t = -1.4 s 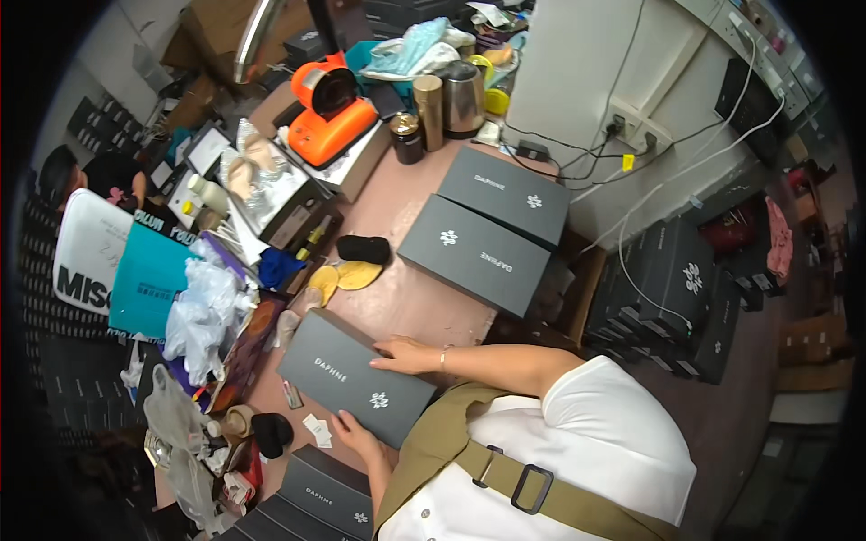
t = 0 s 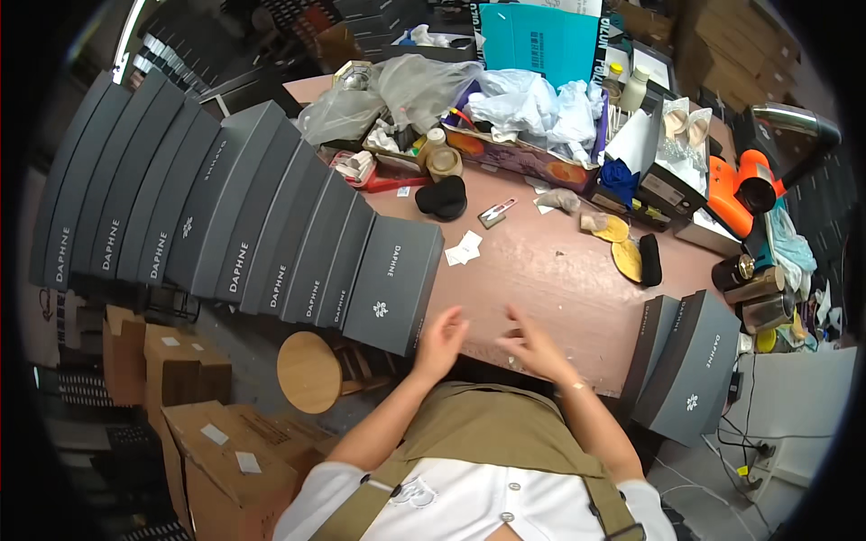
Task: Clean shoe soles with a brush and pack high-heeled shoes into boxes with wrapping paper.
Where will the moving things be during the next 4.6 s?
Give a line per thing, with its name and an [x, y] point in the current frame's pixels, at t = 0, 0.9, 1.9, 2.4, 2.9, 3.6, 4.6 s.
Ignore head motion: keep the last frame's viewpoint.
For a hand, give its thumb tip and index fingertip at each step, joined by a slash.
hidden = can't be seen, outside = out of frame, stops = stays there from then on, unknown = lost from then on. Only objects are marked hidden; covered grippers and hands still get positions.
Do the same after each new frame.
grey shoebox base: [394, 289] [426, 316] [547, 297] [550, 278] stops
grey Daphne shoebox lid: [392, 283] [418, 315] [555, 300] [561, 285] [427, 296] [413, 294] [413, 294]
white shoe wrapping bag: hidden hidden hidden hidden [541, 299] [540, 298] [484, 289]
left hand: [467, 329]/[463, 315] [407, 342]/[409, 342] [522, 303]/[515, 308] [521, 296]/[522, 307] [440, 340]/[433, 327] [502, 275]/[500, 260] [446, 260]/[463, 252]
right hand: [524, 338]/[533, 309] [447, 335]/[457, 305] [565, 336]/[574, 327] [596, 300]/[586, 303] [573, 299]/[578, 287] [541, 314]/[536, 316] [529, 295]/[522, 277]

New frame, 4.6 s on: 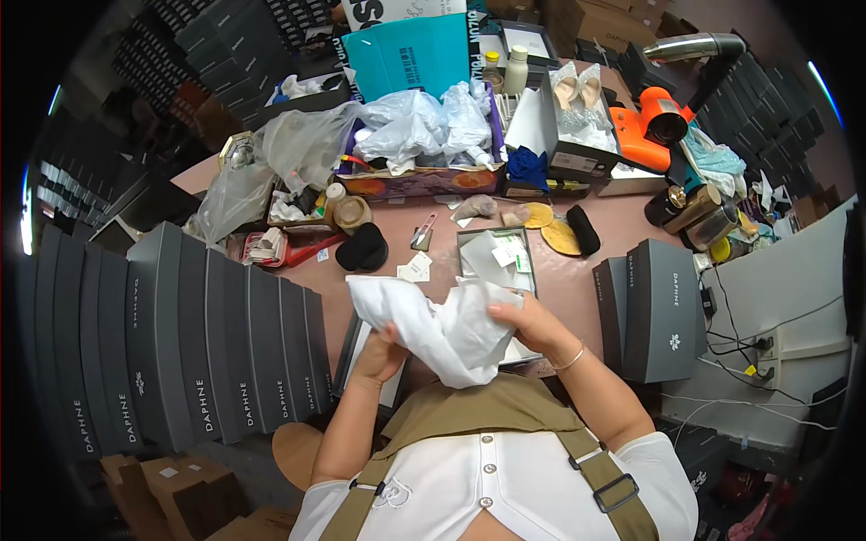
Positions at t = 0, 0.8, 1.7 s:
white shoe wrapping bag: [440, 329] [428, 300] [408, 302]
left hand: [392, 313]/[405, 296] [373, 320]/[394, 301] [353, 322]/[354, 287]
right hand: [486, 322]/[472, 303] [472, 336]/[468, 329] [538, 299]/[527, 297]

